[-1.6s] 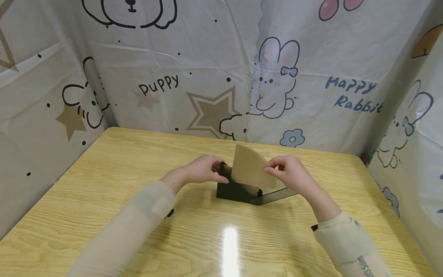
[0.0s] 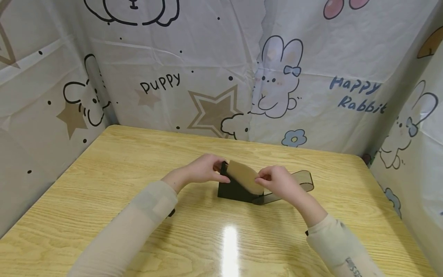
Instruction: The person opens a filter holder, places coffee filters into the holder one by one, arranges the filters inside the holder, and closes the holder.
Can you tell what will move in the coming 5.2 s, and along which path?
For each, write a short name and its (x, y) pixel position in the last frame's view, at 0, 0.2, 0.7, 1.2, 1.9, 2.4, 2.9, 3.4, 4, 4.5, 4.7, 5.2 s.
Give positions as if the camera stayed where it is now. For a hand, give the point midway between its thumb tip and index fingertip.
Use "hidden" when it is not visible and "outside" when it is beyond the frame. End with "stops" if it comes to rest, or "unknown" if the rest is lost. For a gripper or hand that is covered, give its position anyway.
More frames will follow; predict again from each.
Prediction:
right hand: (250, 181) (249, 182) (248, 184) (248, 184) (246, 185) (245, 186) (256, 176) (280, 177) (273, 167) (262, 166) (257, 169) (254, 174)

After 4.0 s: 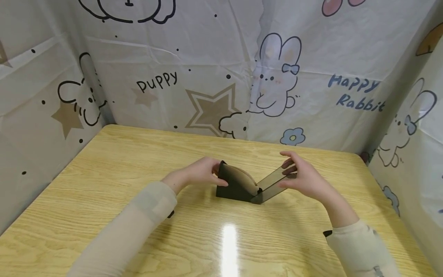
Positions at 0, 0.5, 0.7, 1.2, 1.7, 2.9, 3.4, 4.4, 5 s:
dark filter holder with translucent hinged lid: (239, 187) (240, 186) (240, 185) (240, 185) (240, 184) (242, 180) (243, 177) (246, 174) (246, 174)
left hand: (223, 180) (223, 181) (223, 181) (222, 182) (222, 182) (225, 177) (227, 174) (231, 171) unknown
right hand: (271, 166) (260, 165) (255, 168) (252, 173) (248, 178) (243, 174) (245, 171) stops

